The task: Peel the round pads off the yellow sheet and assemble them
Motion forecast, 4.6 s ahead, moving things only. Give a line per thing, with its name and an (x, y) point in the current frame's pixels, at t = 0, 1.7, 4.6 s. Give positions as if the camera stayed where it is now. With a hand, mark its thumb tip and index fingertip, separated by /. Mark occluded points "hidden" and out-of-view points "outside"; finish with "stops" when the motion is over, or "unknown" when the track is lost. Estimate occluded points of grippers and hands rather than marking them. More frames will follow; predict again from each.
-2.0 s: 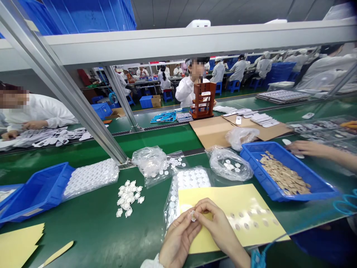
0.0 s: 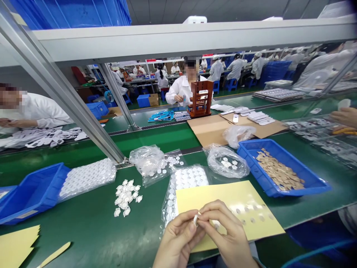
small white plastic housing: (196, 220) (188, 214) (186, 218)
left hand: (196, 224)/(196, 213) (185, 212)/(185, 208) (183, 215)/(189, 209)
right hand: (202, 220)/(200, 223) (235, 166)/(235, 167) (192, 218)/(182, 212)

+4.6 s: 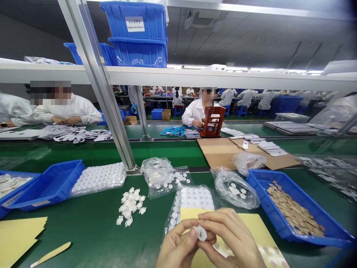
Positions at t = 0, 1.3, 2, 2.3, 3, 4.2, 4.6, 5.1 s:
small white plastic housing: (200, 233) (231, 191) hidden hidden hidden hidden hidden hidden
small white plastic housing: hidden hidden (203, 232) (214, 241) (204, 232) (205, 233) (204, 233) (212, 238)
round white plastic cover: (202, 234) (232, 190) hidden hidden hidden hidden hidden hidden
round adhesive pad: hidden hidden hidden hidden (218, 240) (205, 232) (205, 233) (212, 238)
left hand: (200, 228)/(203, 225) (140, 215)/(145, 213) (202, 225)/(203, 235) (217, 239)/(212, 247) (204, 229)/(205, 227) (204, 229)/(209, 227) (204, 229)/(209, 227) (212, 235)/(219, 234)
right hand: (205, 235)/(198, 225) (231, 194)/(233, 189) (214, 237)/(207, 225) (215, 236)/(211, 242) (220, 240)/(222, 245) (208, 230)/(209, 237) (208, 231)/(210, 237) (212, 233)/(205, 232)

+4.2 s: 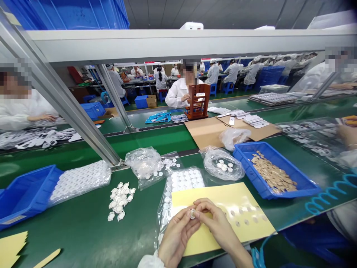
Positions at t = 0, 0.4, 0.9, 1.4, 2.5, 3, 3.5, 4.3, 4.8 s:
small white plastic housing: (192, 214) (192, 214) (197, 220) (197, 222) (198, 229) (199, 228) (183, 213) (177, 211) (170, 206)
round adhesive pad: (192, 214) (192, 214) (197, 220) hidden hidden hidden hidden hidden hidden
left hand: (192, 211)/(197, 207) (192, 211)/(197, 207) (196, 218)/(204, 214) (197, 225)/(198, 214) (197, 234)/(198, 224) (200, 231)/(200, 223) (182, 211)/(183, 207) (176, 209)/(177, 206) (167, 207)/(168, 199)
right hand: (195, 211)/(197, 216) (196, 211)/(197, 217) (197, 214)/(191, 215) (204, 224)/(201, 226) (206, 228)/(204, 234) (205, 229)/(205, 239) (253, 163)/(253, 169) (186, 184)/(183, 188) (183, 235)/(179, 237)

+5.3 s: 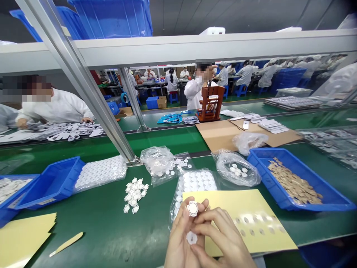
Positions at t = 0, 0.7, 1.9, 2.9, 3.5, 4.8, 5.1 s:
small white plastic housing: (192, 208) (204, 222) (207, 223) (208, 223) (208, 220) (216, 227) (214, 227)
round white plastic cover: (192, 237) (205, 223) (209, 224) (210, 223) (209, 220) (216, 227) (215, 227)
left hand: (188, 208)/(192, 201) (199, 221)/(204, 211) (205, 219)/(212, 217) (205, 217)/(210, 210) (206, 215)/(211, 211) (216, 222)/(218, 220) (215, 218)/(218, 218)
right hand: (197, 237)/(193, 235) (212, 223)/(208, 223) (214, 223)/(209, 221) (213, 227)/(209, 223) (218, 220)/(219, 209) (223, 218)/(211, 222) (213, 228)/(204, 216)

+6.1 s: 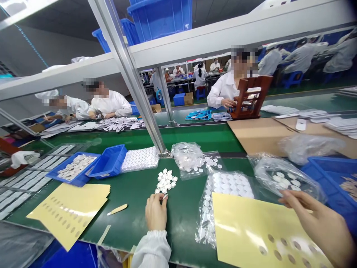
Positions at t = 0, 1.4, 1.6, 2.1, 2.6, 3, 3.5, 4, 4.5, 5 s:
small white plastic housing: hidden (268, 242) (260, 231) (246, 221) (245, 220) (246, 220) (246, 220) (246, 221) (252, 226) (257, 229)
round adhesive pad: (263, 250) hidden hidden (268, 246) (271, 237) (249, 221) (248, 221) (248, 221) (255, 228) hidden
left hand: (167, 196)/(166, 198) (269, 236)/(269, 243) (263, 228)/(258, 218) (245, 218)/(248, 215) (243, 217)/(245, 214) (244, 218)/(247, 215) (244, 218)/(247, 215) (246, 219)/(249, 217) (255, 225)/(256, 222) (261, 232)/(257, 221)
right hand: (281, 199)/(279, 197) (265, 232)/(263, 238) (278, 230)/(271, 232) (267, 245)/(271, 252) (270, 235)/(275, 243) (250, 218)/(252, 226) (250, 219)/(253, 227) (247, 221)/(246, 212) (255, 218)/(243, 217) (267, 233)/(264, 233)

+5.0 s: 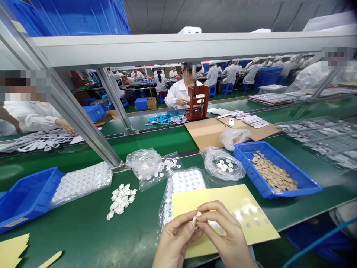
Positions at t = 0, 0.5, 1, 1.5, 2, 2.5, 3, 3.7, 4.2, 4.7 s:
small white plastic housing: (195, 221) (196, 223) (197, 224) (198, 227) (198, 230) (197, 229) (195, 223) (188, 213) (184, 206) (178, 202)
left hand: (195, 223)/(196, 213) (196, 228)/(196, 218) (197, 227)/(197, 218) (198, 230)/(199, 221) (200, 233)/(202, 226) (199, 230)/(201, 222) (191, 218)/(194, 213) (186, 211)/(188, 207) (181, 207)/(182, 203) (177, 201)/(179, 198)
right hand: (203, 221)/(199, 223) (205, 224)/(202, 228) (205, 223)/(203, 226) (206, 225)/(204, 230) (205, 228)/(203, 233) (206, 227)/(202, 231) (208, 232)/(208, 242) (199, 187)/(197, 187) (188, 187)/(190, 190) (184, 210)/(186, 215)

